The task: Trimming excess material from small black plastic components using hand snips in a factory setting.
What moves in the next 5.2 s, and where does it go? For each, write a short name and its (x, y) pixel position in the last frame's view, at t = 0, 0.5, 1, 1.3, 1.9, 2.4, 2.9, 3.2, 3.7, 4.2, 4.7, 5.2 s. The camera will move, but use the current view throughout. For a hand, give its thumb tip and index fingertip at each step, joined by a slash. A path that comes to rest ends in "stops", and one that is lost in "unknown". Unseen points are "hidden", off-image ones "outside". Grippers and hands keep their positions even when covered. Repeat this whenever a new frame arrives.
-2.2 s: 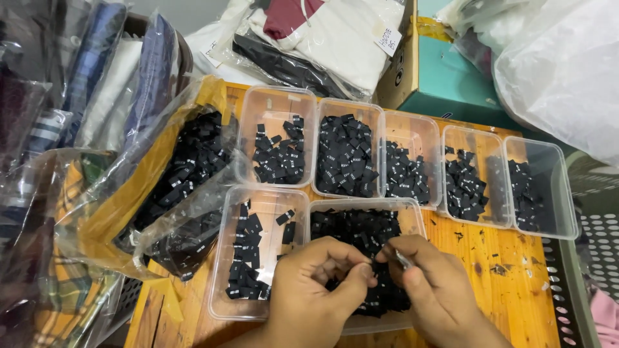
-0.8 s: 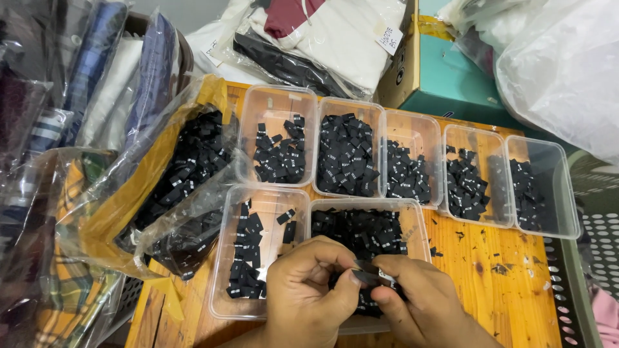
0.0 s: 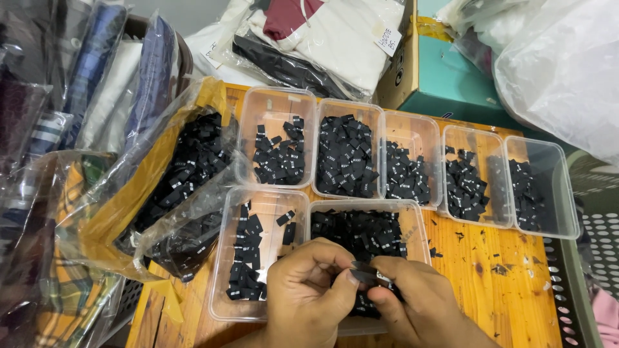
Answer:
black metal thread snips: (379, 277) (380, 276) (400, 264) (420, 267) (419, 246) (424, 239) (415, 250) (414, 247) (418, 244) (409, 243) stops
small black size label: (354, 268) (355, 267) (365, 266) (386, 272) (390, 260) (398, 262) (383, 273) (366, 274) (382, 259) (374, 252) (378, 255) (379, 254)
left hand: (357, 270)/(354, 272) (356, 267)/(354, 269) (363, 266)/(359, 266) (380, 270)/(384, 267) (373, 272)/(389, 254) (362, 260)/(373, 253) (384, 276)/(380, 274) (375, 277)/(368, 281) (384, 275)/(378, 258) (366, 257)/(365, 250) (376, 267)/(372, 251) (374, 266)/(376, 257)
right hand: (379, 294)/(372, 271) (376, 294)/(371, 269) (404, 279)/(385, 264) (389, 277)/(390, 268) (394, 264)/(397, 271) (405, 258)/(407, 272) (393, 269)/(392, 282) (399, 265)/(380, 251) (393, 261)/(391, 263) (384, 255)/(382, 259) (386, 252)/(387, 269) (385, 254)/(385, 259)

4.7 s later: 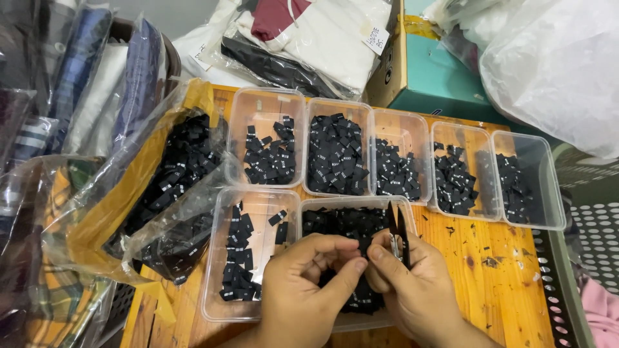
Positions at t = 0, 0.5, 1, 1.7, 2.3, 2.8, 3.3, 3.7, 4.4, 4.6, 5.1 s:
black metal thread snips: (399, 237) (399, 237) (401, 237) (408, 237) (408, 243) (408, 243) (406, 239) (404, 235) (408, 240) (407, 244) (407, 256)
left hand: (364, 261)/(359, 246) (362, 261)/(363, 252) (364, 261)/(363, 247) (367, 268)/(366, 247) (365, 262)/(365, 255) (365, 261)/(371, 251) (363, 261)/(366, 256) (363, 261)/(371, 257) (367, 263)/(366, 250) (366, 263)/(365, 254) (364, 264)/(364, 260)
right hand: (373, 247)/(375, 264) (374, 249)/(373, 253) (375, 247)/(374, 251) (379, 245)/(380, 256) (380, 255)/(379, 256) (378, 253)/(378, 254) (375, 248)/(380, 256) (376, 247)/(383, 258) (377, 255)/(382, 262) (375, 257)/(378, 262) (375, 263)/(376, 259)

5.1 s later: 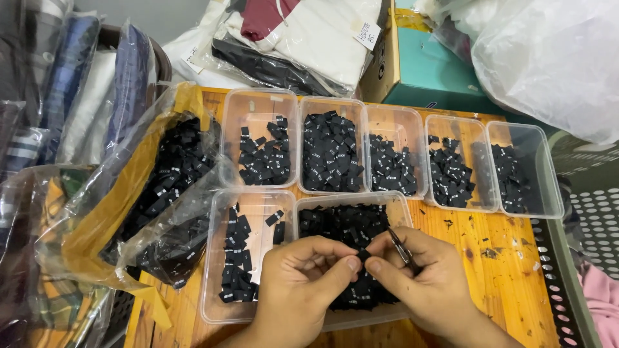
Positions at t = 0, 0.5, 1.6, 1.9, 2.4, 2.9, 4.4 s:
black metal thread snips: (402, 251) (400, 251) (363, 261) (362, 261) (363, 261) (363, 264) (368, 263)
small black size label: (363, 256) (361, 252) (342, 250) (341, 250) (341, 251) (341, 253) (346, 260)
left hand: (358, 262)/(358, 257) (357, 257)/(358, 252) (335, 255)/(337, 250) (335, 255)/(337, 250) (337, 257)/(337, 252) (336, 257)/(338, 257) (341, 262)/(342, 262)
right hand: (370, 260)/(371, 256) (368, 259)/(367, 253) (365, 275)/(350, 254) (365, 275)/(348, 256) (366, 276)/(351, 257) (364, 277)/(347, 261) (374, 277)/(355, 265)

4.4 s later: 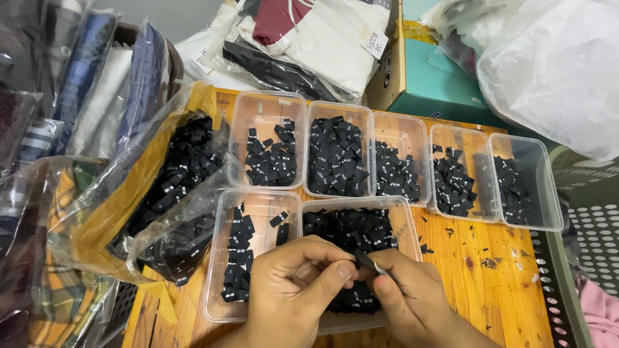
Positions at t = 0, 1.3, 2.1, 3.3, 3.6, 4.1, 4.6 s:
black metal thread snips: (373, 266) (409, 242) (403, 226) (429, 204) (431, 230) (373, 289) (372, 269)
small black size label: (355, 261) (381, 256) (384, 235) hidden hidden hidden hidden
left hand: (350, 263)/(351, 263) (382, 279)/(371, 241) (329, 243)/(335, 225) (282, 238)/(281, 215) (278, 236)/(278, 216) (290, 237)/(289, 220) (301, 240)/(302, 228)
right hand: (380, 280)/(360, 268) (387, 254)/(387, 263) (387, 234)/(386, 246) (418, 205)/(406, 203) (402, 231)/(416, 235) (377, 301)/(368, 286) (381, 282)/(362, 261)

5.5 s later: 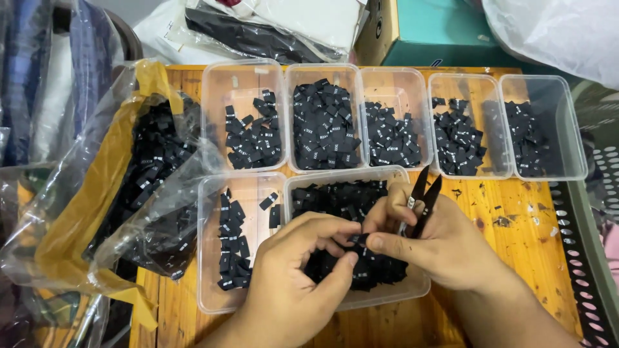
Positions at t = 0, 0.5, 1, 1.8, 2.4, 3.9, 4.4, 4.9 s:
black metal thread snips: (419, 201) (424, 202) (423, 202) (415, 222) (351, 235) (350, 237) stops
small black size label marked XXL: (359, 240) (353, 244) (352, 238) (354, 238) (325, 222) (328, 228) stops
left hand: (351, 254)/(359, 230) (347, 245)/(349, 225) (344, 237)/(342, 221) (346, 243)/(351, 233) (315, 229)/(318, 219) (325, 238)/(326, 225) stops
right hand: (369, 236)/(410, 224) (379, 242)/(414, 228) (374, 243)/(410, 227) (366, 240)/(403, 238) (363, 253)/(338, 236) (362, 254)/(342, 238) (358, 254)/(340, 240) (356, 256)/(339, 240)

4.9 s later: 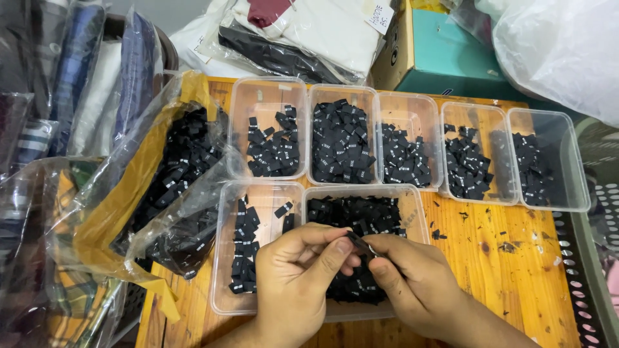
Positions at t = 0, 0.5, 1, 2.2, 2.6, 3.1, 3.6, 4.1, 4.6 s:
black metal thread snips: (366, 248) (366, 249) (368, 251) (368, 251) (407, 227) (419, 239) (412, 218) (424, 246) (418, 249)
small black size label marked XXL: (350, 236) (351, 237) (351, 237) (354, 239) (355, 242) (376, 263) (376, 247) (373, 257) (362, 260)
left hand: (345, 245)/(346, 235) (345, 246)/(347, 236) (344, 245)/(348, 235) (350, 250)/(352, 238) (359, 252)/(346, 226) (387, 279)/(377, 250) (377, 266)/(370, 239) (353, 271)/(354, 250) (361, 265)/(356, 230)
right hand: (376, 265)/(358, 249) (375, 265)/(359, 250) (380, 266)/(357, 254) (377, 265)/(359, 250) (419, 236)/(379, 228) (388, 254)/(389, 260) (391, 235)/(388, 248) (389, 259)/(383, 248) (379, 262)/(380, 255)

